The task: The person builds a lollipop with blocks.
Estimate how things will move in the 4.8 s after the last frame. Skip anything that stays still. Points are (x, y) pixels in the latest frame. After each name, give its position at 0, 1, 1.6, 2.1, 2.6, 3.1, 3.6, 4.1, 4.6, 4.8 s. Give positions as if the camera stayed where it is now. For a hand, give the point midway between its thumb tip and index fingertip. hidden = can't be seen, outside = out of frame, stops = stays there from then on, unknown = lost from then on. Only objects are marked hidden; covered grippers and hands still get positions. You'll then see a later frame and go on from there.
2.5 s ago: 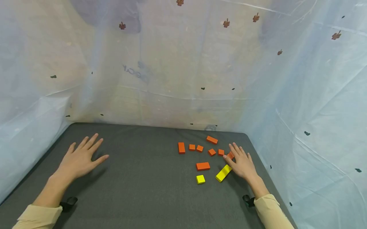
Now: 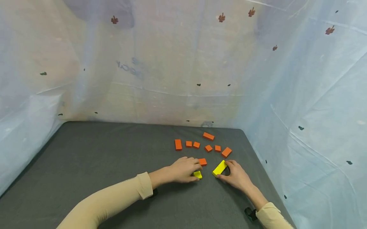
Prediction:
small yellow square block: (198, 175) (195, 173) (171, 155) (154, 149) (153, 154) (155, 157) (155, 158) (156, 161) stops
long yellow block: (220, 168) (219, 166) (196, 156) (169, 161) (155, 176) stops
left hand: (198, 177) (194, 176) (169, 158) (151, 152) (151, 157) (153, 160) (154, 157) (155, 160) stops
right hand: (219, 169) (219, 166) (195, 157) (167, 163) (152, 178) (151, 182) stops

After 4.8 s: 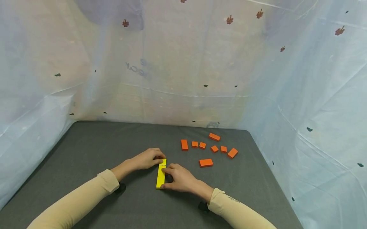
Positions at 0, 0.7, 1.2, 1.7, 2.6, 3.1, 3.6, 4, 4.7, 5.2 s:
orange rectangular block: (185, 145) (185, 145) (185, 145) (185, 145) (184, 145) (184, 145) (183, 145) (179, 146) (165, 154) (163, 156)
left hand: (161, 162) (161, 162) (161, 161) (159, 161) (163, 179) (163, 179) unknown
right hand: (158, 180) (158, 180) (158, 179) (173, 160) (181, 145) (181, 145) (181, 146) (178, 147) (165, 155) (163, 156)

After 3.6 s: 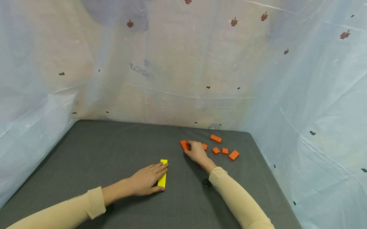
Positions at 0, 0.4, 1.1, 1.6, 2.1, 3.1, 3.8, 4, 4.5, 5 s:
orange rectangular block: (184, 146) (181, 147) (166, 155) stops
small orange square block: (196, 145) (196, 145) (196, 145) (196, 145) (196, 145) (196, 145) (196, 145) (196, 145) (196, 145) (188, 144)
right hand: (183, 147) (180, 148) (166, 156) (165, 157) (165, 157) (172, 151) (193, 145) (193, 145) (192, 146) (185, 144)

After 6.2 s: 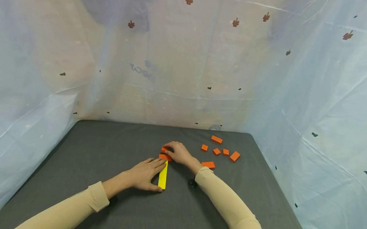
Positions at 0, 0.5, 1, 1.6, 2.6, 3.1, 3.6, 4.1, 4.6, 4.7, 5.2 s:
small orange square block: (205, 148) (205, 148) (205, 148) (205, 148) (204, 148) (204, 148) (204, 148) (193, 146) (178, 146) (176, 147) (170, 151)
right hand: (161, 150) (159, 152) (159, 152) (160, 151) (196, 143) (201, 147) (200, 148) (190, 146) (176, 147) (173, 148) (167, 151)

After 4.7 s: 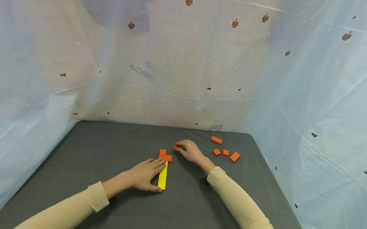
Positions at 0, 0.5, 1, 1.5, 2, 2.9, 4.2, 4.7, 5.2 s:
small orange square block: (176, 148) (170, 151) stops
right hand: (173, 148) (167, 151) (166, 153) (166, 153) (166, 153) (184, 148) (204, 168) (203, 171) (201, 170)

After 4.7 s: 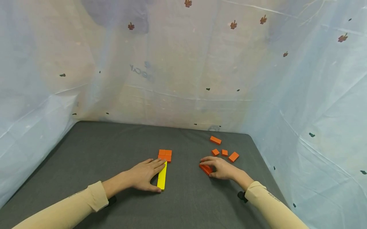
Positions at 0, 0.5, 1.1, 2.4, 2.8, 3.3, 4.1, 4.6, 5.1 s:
orange rectangular block: (206, 169) (204, 169) (191, 154) (155, 148) stops
right hand: (202, 171) (200, 170) (187, 155) (151, 148) (150, 150) (152, 147) (153, 148) (155, 145) (175, 141)

